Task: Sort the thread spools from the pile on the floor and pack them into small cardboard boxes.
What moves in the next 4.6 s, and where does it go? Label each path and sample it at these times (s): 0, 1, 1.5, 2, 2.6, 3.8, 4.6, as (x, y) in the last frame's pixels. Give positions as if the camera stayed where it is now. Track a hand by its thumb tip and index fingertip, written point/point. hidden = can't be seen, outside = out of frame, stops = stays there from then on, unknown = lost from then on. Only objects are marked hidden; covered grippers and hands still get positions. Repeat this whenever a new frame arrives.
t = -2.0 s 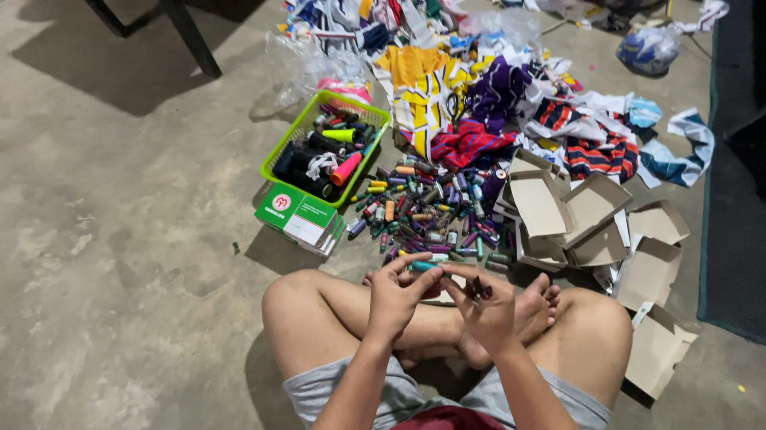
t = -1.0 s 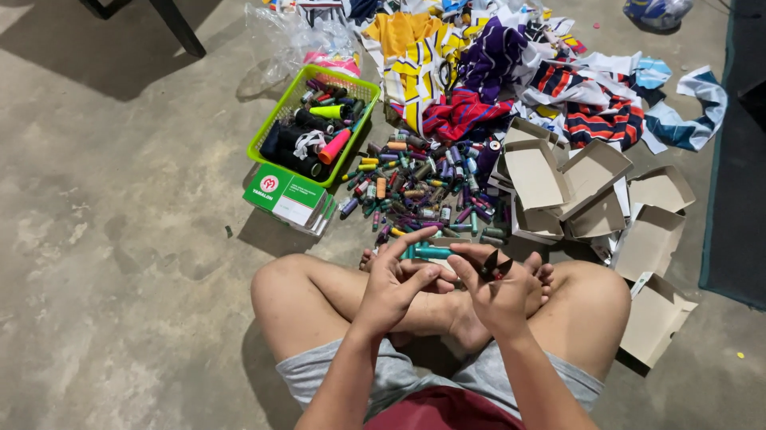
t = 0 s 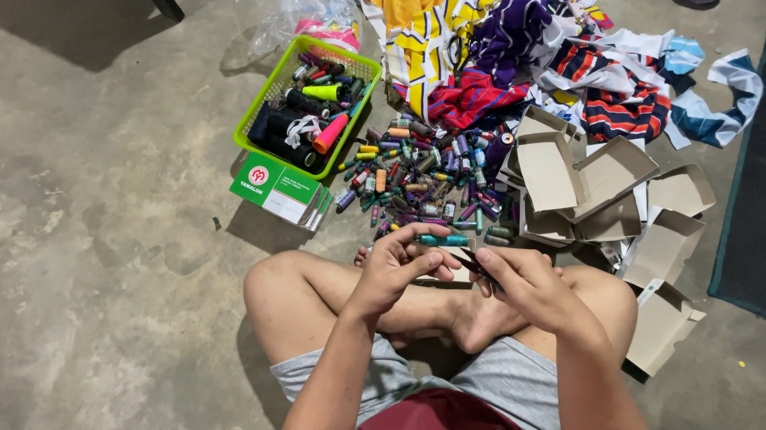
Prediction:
teal thread spool: (444, 240) (453, 245) (457, 251) (461, 255) (461, 257) (470, 239) (444, 240)
black and red thread snips: (481, 270) (477, 263) (477, 269) (477, 274) (478, 277) (518, 255) (464, 240)
left hand: (440, 257)/(448, 229) (452, 267)/(462, 230) (457, 273)/(470, 237) (460, 275)/(473, 243) (458, 278)/(473, 247) (362, 200)/(367, 182) (379, 220)/(379, 212)
right hand: (481, 246)/(482, 287) (477, 253)/(480, 281) (476, 262)/(477, 281) (475, 264)/(484, 285) (469, 265)/(478, 284) (488, 246)/(482, 239) (453, 247)/(453, 242)

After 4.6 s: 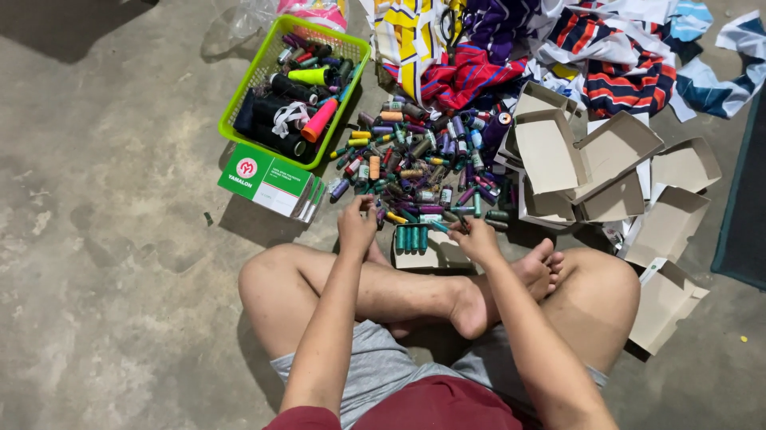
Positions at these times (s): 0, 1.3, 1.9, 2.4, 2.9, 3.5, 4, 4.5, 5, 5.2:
teal thread spool: (440, 227) (436, 243) stops
black and red thread snips: (462, 226) (453, 222) (461, 202) stops
green thread spool with pink label: hidden hidden hidden hidden hidden hidden hidden (415, 218) (414, 252) (420, 290)
left hand: (374, 208)/(374, 200) (372, 213)/(374, 211) (375, 188)/(372, 181) (405, 190)/(406, 184) (434, 215)/(437, 210) (374, 215)/(370, 211) (367, 204)/(364, 201) (408, 228)/(405, 221) (409, 263)/(402, 255) (410, 298)/(413, 286)
right hand: (451, 233)/(451, 228) (443, 235)/(446, 233) (446, 214)/(486, 179) (437, 222)/(453, 189) (443, 213)/(439, 209) (478, 153)/(472, 156) (460, 193)/(473, 176) (427, 240)/(426, 198) (419, 279)/(410, 280) (425, 255)/(416, 250)

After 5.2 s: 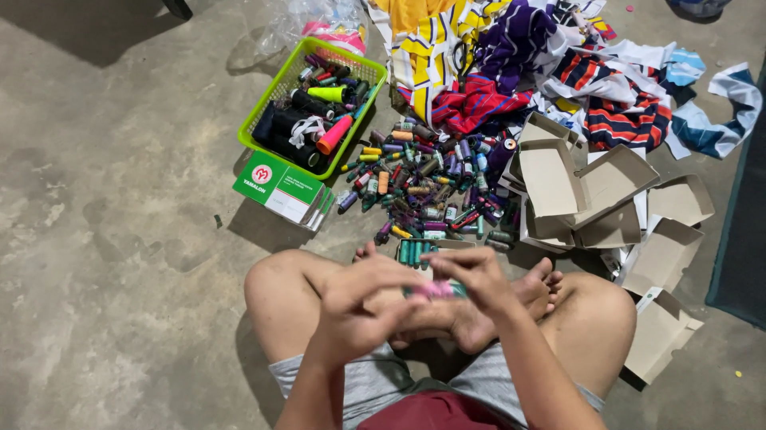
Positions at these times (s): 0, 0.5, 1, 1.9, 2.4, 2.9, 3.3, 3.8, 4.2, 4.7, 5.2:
green thread spool with pink label: (436, 290) (402, 225) (358, 228) (440, 227) (478, 233) (633, 231) (554, 245) (477, 259) (470, 261) (476, 280) (465, 284)
left hand: (426, 297)/(429, 286) (397, 232)/(395, 224) (342, 235)/(349, 223) (439, 229)/(440, 215) (467, 260)/(472, 263) (423, 278)/(426, 281) (440, 254)/(446, 218) (480, 271)/(483, 267) (472, 278)/(480, 273) (471, 289)/(480, 286) (471, 303)/(471, 301)
right hand: (434, 264)/(425, 259) (451, 282)/(440, 279) (472, 201)/(469, 200) (460, 238)/(455, 222) (499, 235)/(486, 232) (639, 239)/(624, 236) (575, 251)/(563, 247) (485, 265)/(484, 256) (483, 270)/(476, 263) (475, 277)/(471, 268) (480, 296)/(473, 283)

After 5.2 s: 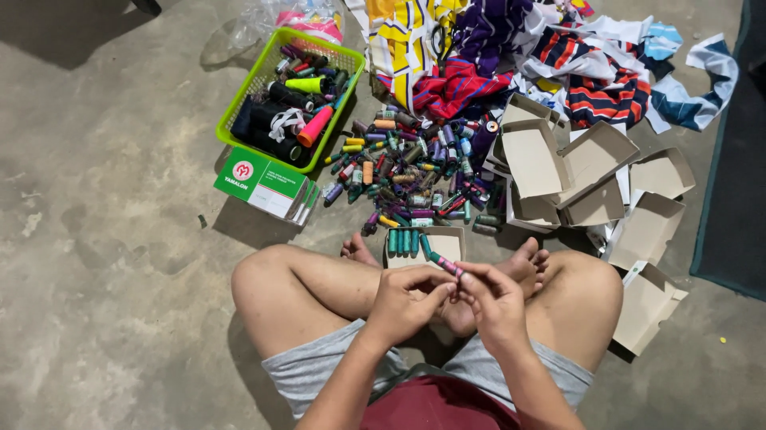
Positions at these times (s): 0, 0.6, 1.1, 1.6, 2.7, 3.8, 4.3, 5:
green thread spool with pink label: (449, 266) (481, 341) (491, 322) (464, 294) (454, 257) (456, 235) (452, 227) (452, 228)
left hand: (454, 285)/(455, 282) (480, 364)/(479, 364) (493, 330)/(474, 345) (469, 312)/(466, 315) (464, 276)/(461, 284) (455, 246)/(457, 245) (449, 237)/(449, 239) (447, 237)/(447, 239)
right hand: (464, 278)/(457, 266) (492, 349)/(485, 341) (503, 335)/(498, 321) (476, 300)/(466, 295) (457, 275)/(456, 257) (471, 244)/(464, 235) (454, 241)/(452, 229) (457, 240)/(450, 217)

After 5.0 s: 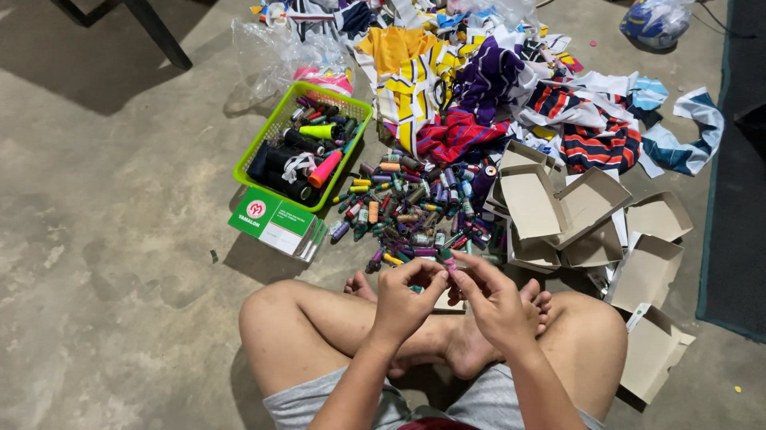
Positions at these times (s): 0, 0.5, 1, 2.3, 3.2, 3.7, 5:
green thread spool with pink label: (451, 264) (450, 267) (449, 268) (457, 325) (453, 308) (451, 265) (455, 294)
left hand: (446, 273)/(447, 274) (439, 271)/(439, 271) (443, 271)/(445, 273) (446, 334)/(448, 309) (441, 311)/(443, 290) (444, 270)/(448, 254) (452, 295)/(454, 289)
right hand: (456, 276)/(450, 254) (462, 269)/(448, 268) (455, 273)/(450, 265) (469, 311)/(462, 350) (460, 313)/(451, 299) (458, 266)/(448, 261) (464, 300)/(456, 292)

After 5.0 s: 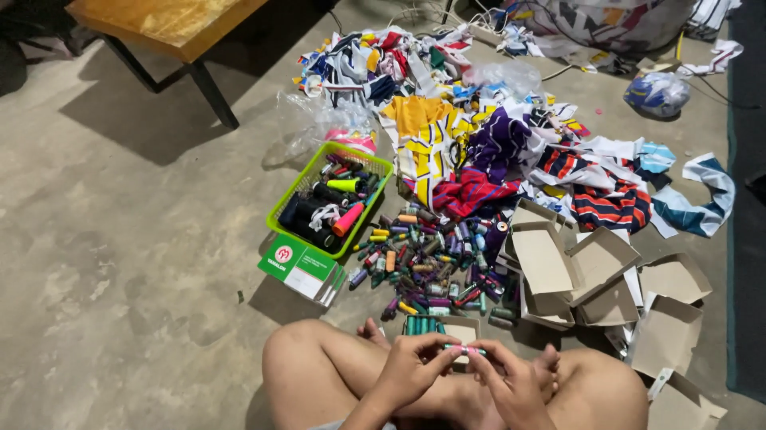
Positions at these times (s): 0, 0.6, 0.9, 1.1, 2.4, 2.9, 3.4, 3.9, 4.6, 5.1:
green thread spool with pink label: (464, 350) (461, 338) (459, 340) (462, 340) (454, 332) (449, 333) (447, 332) (449, 333) stops
left hand: (460, 351)/(463, 345) (461, 341)/(461, 310) (462, 342)/(464, 335) (462, 342)/(464, 337) (455, 328)/(458, 323) (456, 331)/(459, 326) (456, 331)/(459, 325) (458, 334)/(462, 328) stops
right hand: (474, 357)/(466, 348) (480, 336)/(477, 336) (475, 342)/(470, 338) (473, 346)/(465, 342) (462, 343)/(453, 332) (460, 347)/(460, 332) (463, 338)/(455, 340) (459, 345)/(458, 334) (467, 336)/(460, 352) (460, 347)/(459, 338)

